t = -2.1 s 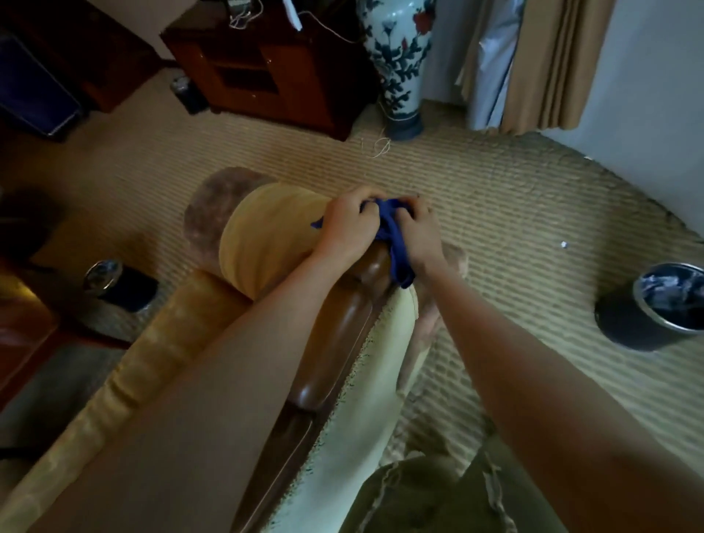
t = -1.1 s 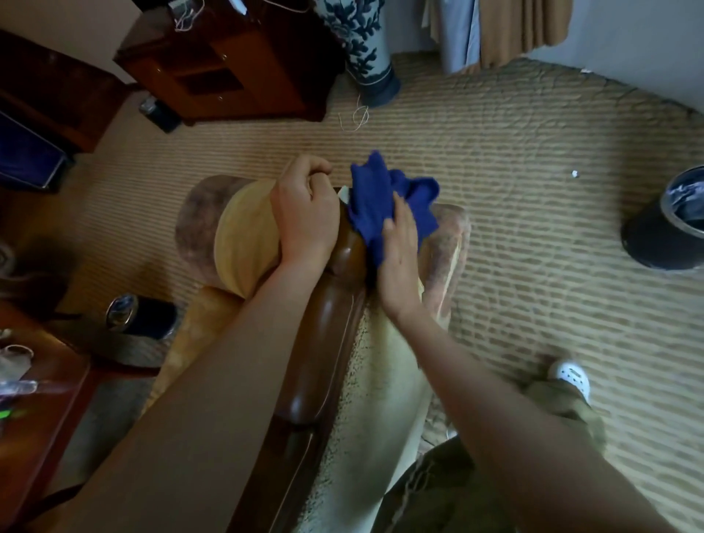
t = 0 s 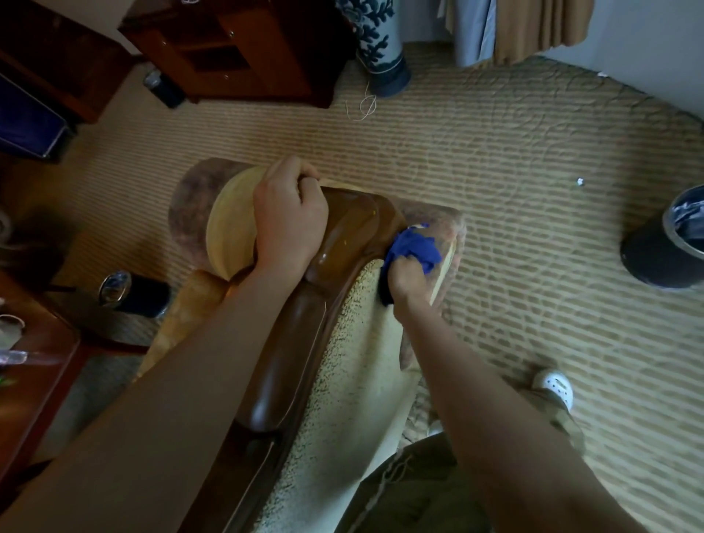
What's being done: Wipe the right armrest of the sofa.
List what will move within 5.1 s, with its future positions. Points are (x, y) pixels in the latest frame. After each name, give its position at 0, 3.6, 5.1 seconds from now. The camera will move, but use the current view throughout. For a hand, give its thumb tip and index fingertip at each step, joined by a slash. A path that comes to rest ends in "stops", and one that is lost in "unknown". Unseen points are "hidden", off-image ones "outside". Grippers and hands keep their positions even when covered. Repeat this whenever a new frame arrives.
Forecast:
blue cleaning cloth: (410, 252) (249, 284) (224, 345)
left hand: (301, 180)/(317, 181) (191, 364)/(200, 353) (157, 432)/(167, 425)
right hand: (398, 259)/(387, 263) (189, 321)/(217, 316) (172, 396)/(217, 385)

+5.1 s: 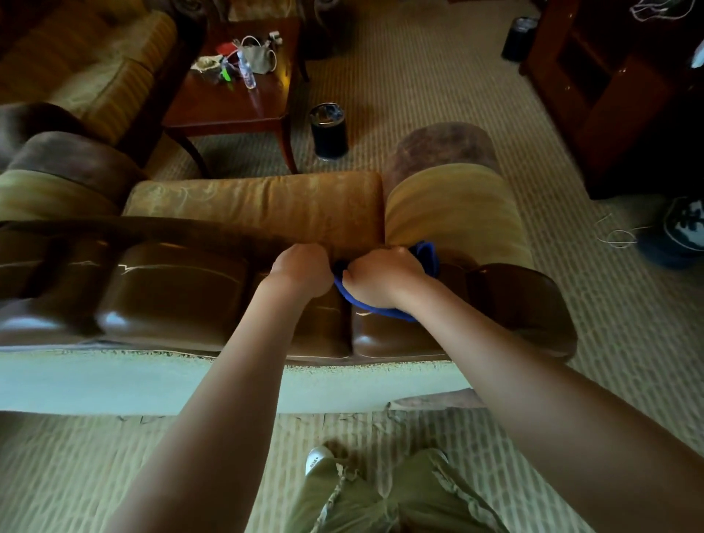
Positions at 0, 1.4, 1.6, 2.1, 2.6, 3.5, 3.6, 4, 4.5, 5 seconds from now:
blue cleaning cloth: (394, 281) (423, 274) (415, 281) (471, 298) (465, 287) (520, 311) (490, 335) (452, 355) (462, 356) (362, 369)
left hand: (315, 266)/(316, 265) (317, 269)/(327, 258) (315, 282)/(333, 258) (355, 303)/(383, 273) (366, 260)/(384, 236) (449, 275)/(482, 268) (462, 291)/(503, 279) (459, 313)/(496, 295) (451, 328)/(504, 314) (381, 360)/(415, 365)
right hand: (343, 265)/(364, 291) (354, 259)/(355, 262) (358, 294)/(363, 283) (481, 315)/(488, 288) (396, 284)/(401, 280) (474, 309)/(491, 289) (454, 336)/(483, 315) (409, 347)/(453, 349) (448, 345)/(485, 350) (339, 354)/(378, 353)

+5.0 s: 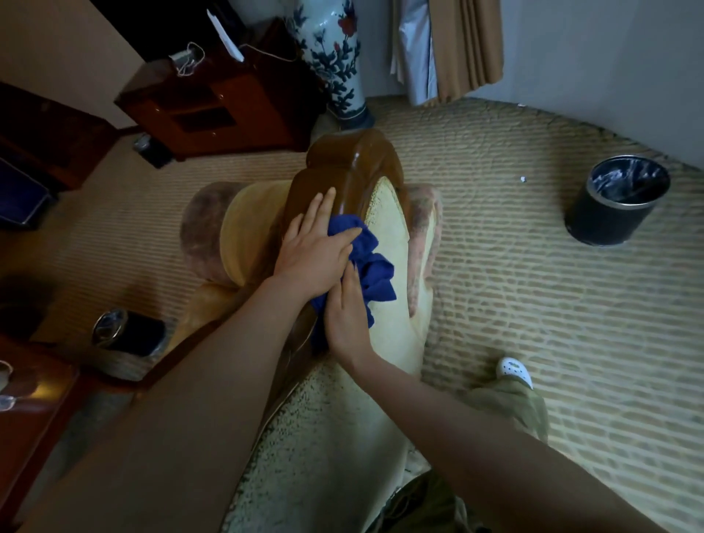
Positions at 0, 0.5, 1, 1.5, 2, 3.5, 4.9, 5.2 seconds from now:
blue cleaning cloth: (354, 264) (336, 310) (301, 301) (284, 270) (292, 280) (292, 278) (271, 283) (280, 305)
left hand: (350, 240)/(362, 221) (344, 284)/(350, 278) (218, 312)/(214, 327) (213, 297)/(198, 306) (182, 301)/(172, 317) (169, 339)/(177, 361) (169, 310)/(176, 335) (177, 317)/(181, 323)
right hand: (335, 274)/(346, 250) (315, 324)/(321, 291) (300, 341)/(282, 310) (244, 294)/(254, 308) (226, 285)/(255, 298) (231, 287)/(248, 293) (247, 305)/(258, 326) (192, 314)/(221, 327)

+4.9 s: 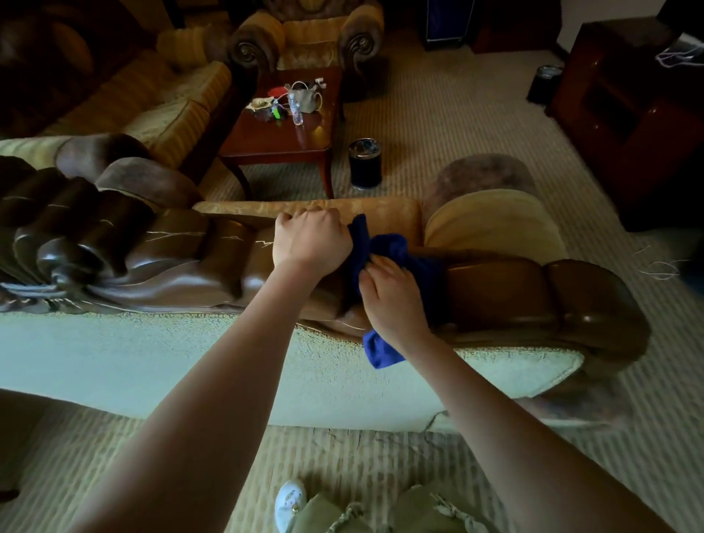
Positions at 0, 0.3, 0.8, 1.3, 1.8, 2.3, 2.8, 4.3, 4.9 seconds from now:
blue cleaning cloth: (394, 280) (384, 292) (380, 302) (393, 297) (373, 322) (386, 334) (344, 333) (326, 228) (312, 232)
left hand: (344, 217)/(332, 227) (339, 225)/(340, 227) (357, 235)/(363, 239) (364, 248)/(371, 229) (375, 260)/(388, 240) (377, 280)/(396, 269) (377, 280)/(408, 269) (233, 195)/(239, 193) (225, 191)/(235, 193)
right hand: (364, 271)/(357, 283) (352, 229)/(352, 252) (362, 296)/(350, 303) (371, 257)/(363, 278) (351, 328)/(349, 307) (374, 322)/(399, 306) (331, 317)/(342, 296) (248, 198)/(244, 219) (253, 200)/(264, 213)

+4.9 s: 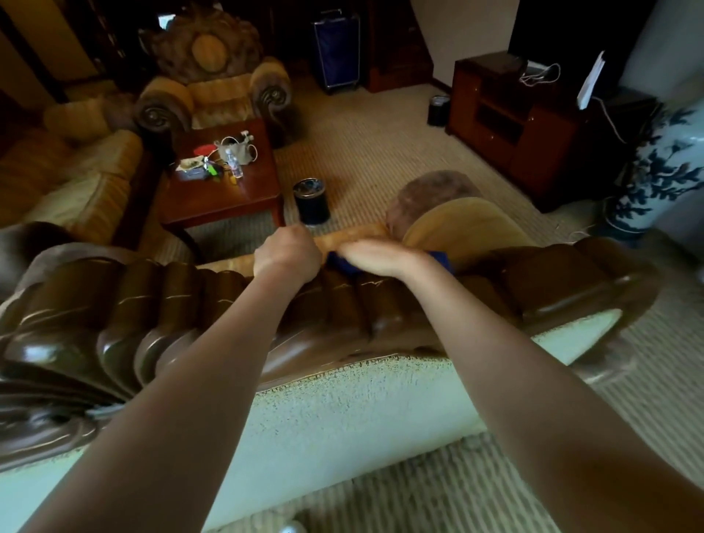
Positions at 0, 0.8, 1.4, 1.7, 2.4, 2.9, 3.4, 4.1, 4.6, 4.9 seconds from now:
blue cleaning cloth: (401, 264) (398, 277) (402, 272) (398, 272) (402, 262) (453, 315) (360, 379) (358, 380) (452, 307) (425, 290)
left hand: (302, 245)/(304, 246) (312, 245)/(311, 245) (312, 245)/(309, 246) (309, 248)/(311, 249) (317, 244)/(323, 247) (404, 265)/(403, 272) (417, 278)/(400, 296) (419, 268)/(408, 294) (382, 230)/(389, 236) (332, 217)/(333, 245)
right hand: (341, 247)/(340, 259) (368, 302)/(358, 289) (352, 265)/(356, 282) (341, 254)/(343, 267) (394, 260)/(393, 282) (454, 309)/(469, 301) (323, 369)/(364, 340) (325, 365)/(314, 362) (432, 264)/(421, 288) (379, 294)/(380, 305)

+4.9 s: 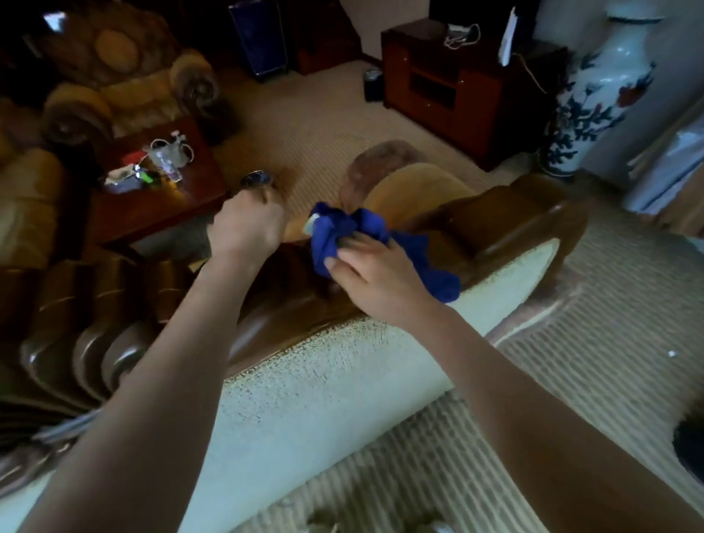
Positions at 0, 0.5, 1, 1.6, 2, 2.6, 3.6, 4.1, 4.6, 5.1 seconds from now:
blue cleaning cloth: (374, 244) (364, 204) (297, 213) (186, 246) (222, 256) (177, 276) (256, 239) (192, 275) (229, 258) (273, 247)
left hand: (269, 187)/(277, 217) (235, 194)/(256, 221) (173, 205)/(208, 203) (177, 249)/(181, 253) (178, 257)/(180, 260) (178, 257)/(183, 260) (181, 257)/(187, 261) (165, 272)/(175, 261) (143, 244)/(146, 265) (153, 236)/(160, 223)
right hand: (330, 255)/(334, 268) (262, 242)/(267, 253) (211, 246)/(201, 263) (202, 237)/(178, 270) (228, 252)/(209, 279) (200, 274)/(182, 301) (252, 239)/(257, 262) (198, 255)/(184, 272) (191, 262)/(190, 275) (206, 268)/(201, 264)

